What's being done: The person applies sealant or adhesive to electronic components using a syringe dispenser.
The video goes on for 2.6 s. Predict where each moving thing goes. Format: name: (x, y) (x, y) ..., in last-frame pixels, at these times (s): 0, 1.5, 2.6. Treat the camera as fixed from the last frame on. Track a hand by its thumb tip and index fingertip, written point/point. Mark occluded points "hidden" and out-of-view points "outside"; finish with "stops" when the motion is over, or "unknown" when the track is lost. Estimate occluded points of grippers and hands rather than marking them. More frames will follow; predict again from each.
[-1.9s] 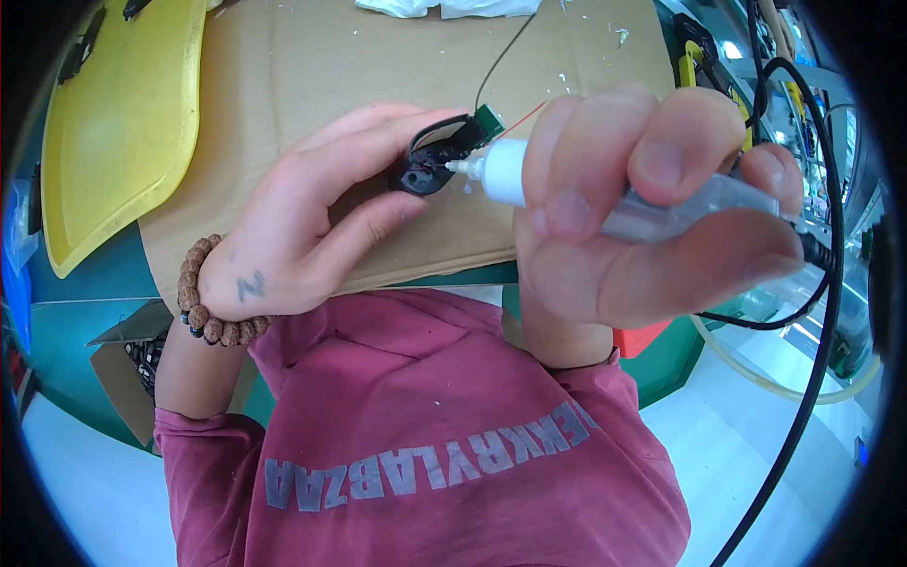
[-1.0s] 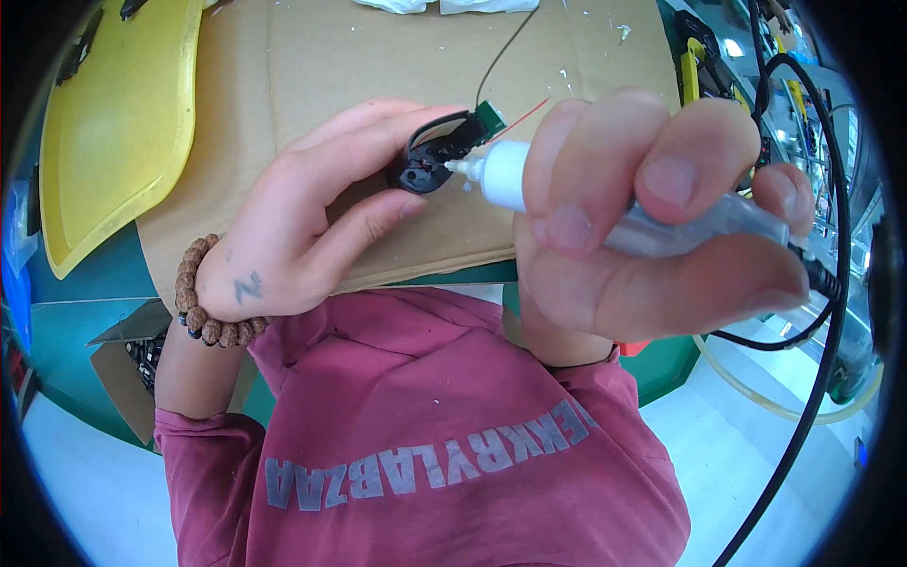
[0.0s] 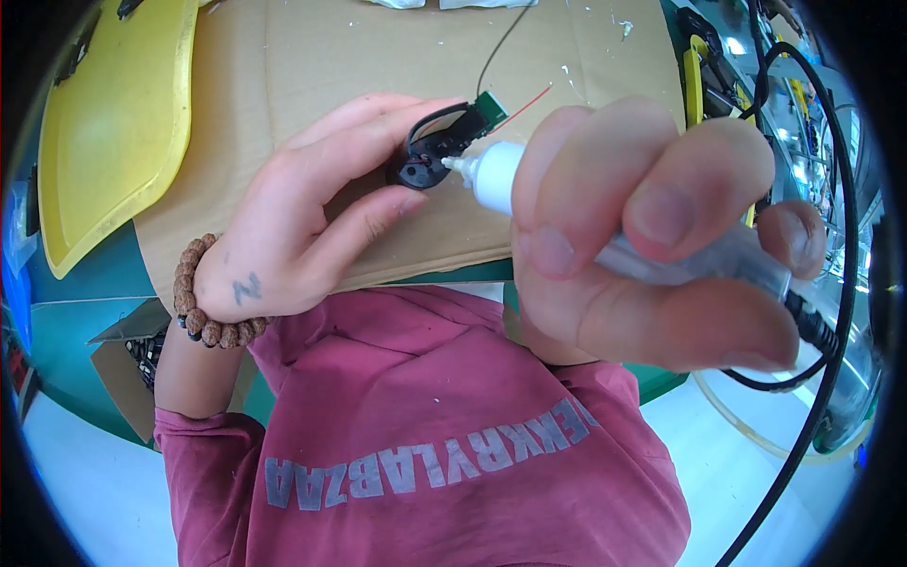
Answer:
right hand: (764, 395)/(841, 258) (757, 407)/(831, 248) (766, 409)/(791, 286)

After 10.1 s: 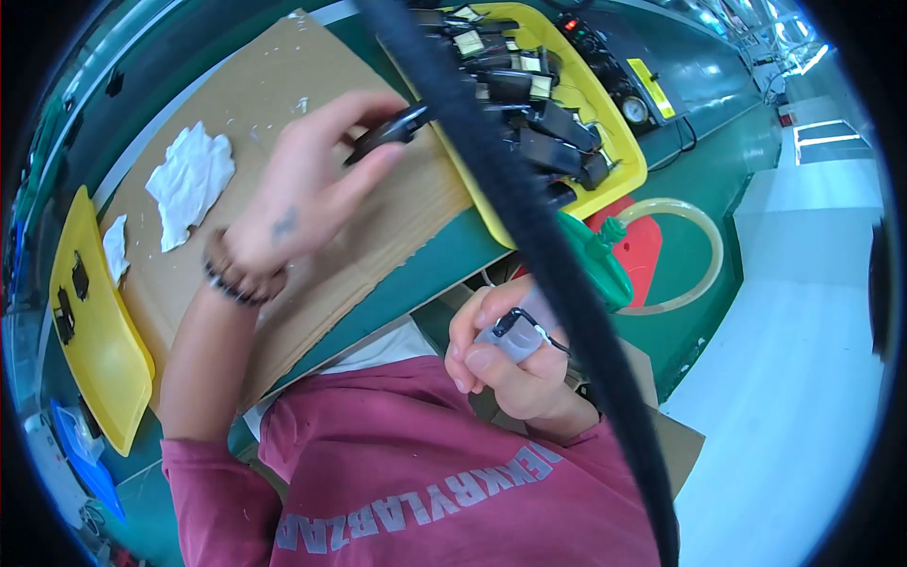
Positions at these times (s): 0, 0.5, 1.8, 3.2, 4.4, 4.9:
clear syringe dispenser with white tip: (530, 318) (549, 278) (239, 285) (208, 316) (206, 344) (213, 343)
black component with green board and wires: (79, 276) (79, 276) (127, 299) (243, 303) stops
left hand: (392, 157)/(396, 113) (579, 81)/(574, 46) (150, 312)/(122, 291) (248, 340)/(221, 293) stops
right hand: (466, 357)/(487, 316) (470, 336)/(488, 307) (220, 303)/(237, 245) (209, 341)/(127, 306) (210, 420)/(111, 350) (231, 433)/(119, 358)

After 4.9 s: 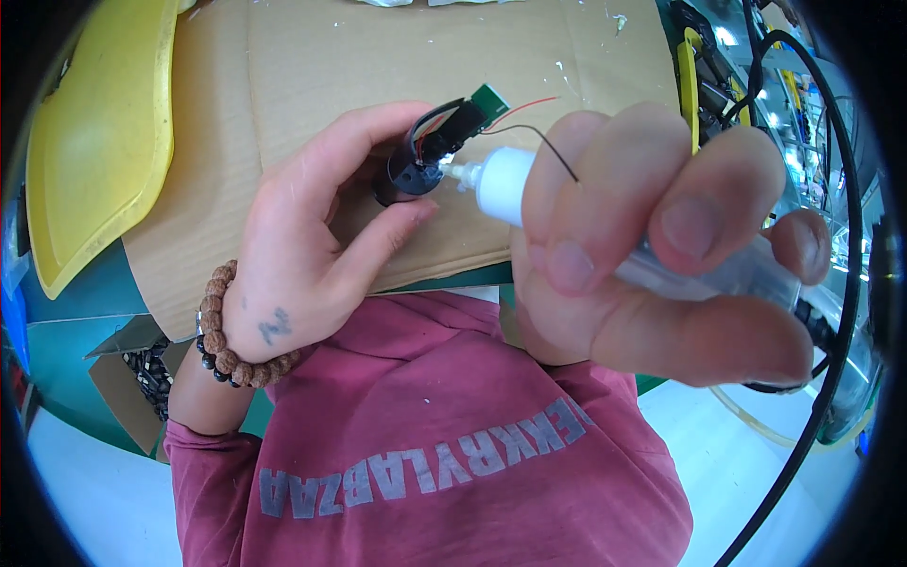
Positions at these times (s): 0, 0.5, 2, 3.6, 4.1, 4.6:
clear syringe dispenser with white tip: (652, 258) (652, 263) (652, 264) (652, 273) stops
right hand: (746, 426)/(855, 325) (749, 431)/(856, 338) (738, 439)/(855, 326) (743, 453)/(853, 346) (738, 459)/(851, 357) (735, 465)/(851, 367)

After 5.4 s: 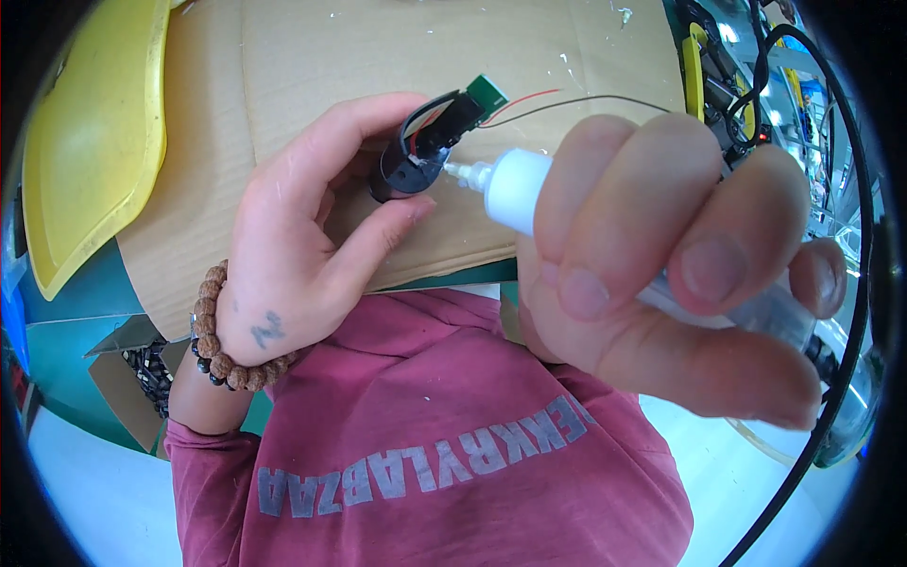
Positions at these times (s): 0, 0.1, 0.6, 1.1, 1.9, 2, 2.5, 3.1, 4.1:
clear syringe dispenser with white tip: (662, 282) (665, 285) (661, 285) (661, 288) (669, 297) (660, 297) (660, 294) (739, 351) (702, 350)
black component with green board and wires: (424, 149) (424, 147) (424, 148) (426, 148) (427, 144) (425, 147) (422, 145) (452, 169) hidden
left hand: (418, 221)/(416, 102) (418, 222)/(416, 103) (417, 222)/(416, 102) (420, 221)/(418, 102) (424, 227)/(415, 100) (425, 227)/(415, 101) (422, 229)/(412, 102) (437, 219)/(492, 123) (756, 224)/(764, 207)

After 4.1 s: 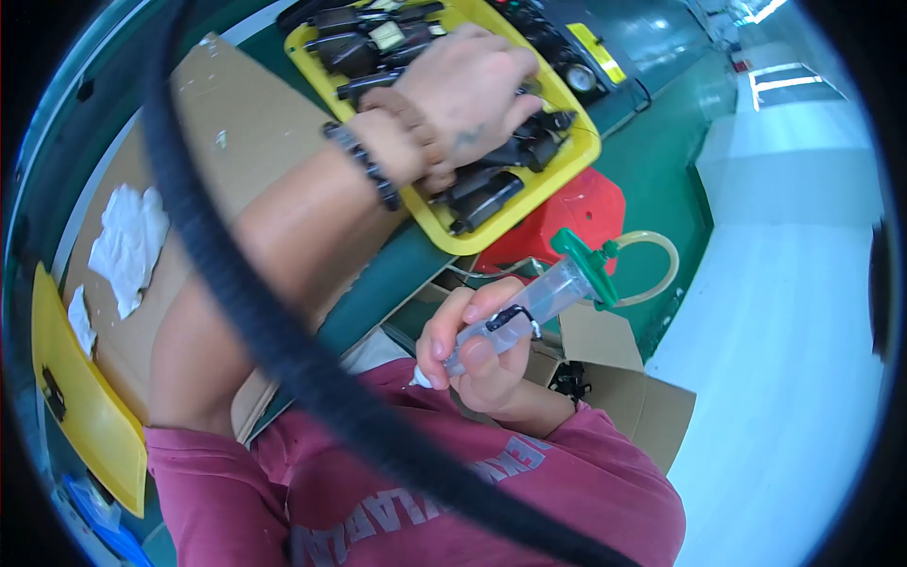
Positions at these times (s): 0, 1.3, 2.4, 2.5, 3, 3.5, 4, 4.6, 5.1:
clear syringe dispenser with white tip: (517, 315) (287, 389) (122, 339) (125, 328) (121, 370) (136, 389) (132, 397) (137, 406) hidden
black component with green board and wires: (55, 390) (35, 306) (151, 365) (158, 367) (169, 373) (182, 375) stops
left hand: (530, 105)/(527, 78) (24, 332)/(23, 321) (162, 396)/(149, 333) (171, 396)/(151, 334) (180, 401)/(153, 346) (195, 402)/(173, 350) (194, 401)/(169, 348) (195, 407)/(171, 350) (193, 409)/(170, 349)
right hand: (475, 346)/(488, 307) (272, 412)/(281, 353) (95, 296)/(52, 322) (94, 277)/(55, 306) (88, 353)/(67, 377) (105, 390)/(77, 414) (93, 409)/(69, 421) (92, 434)/(91, 421) unknown

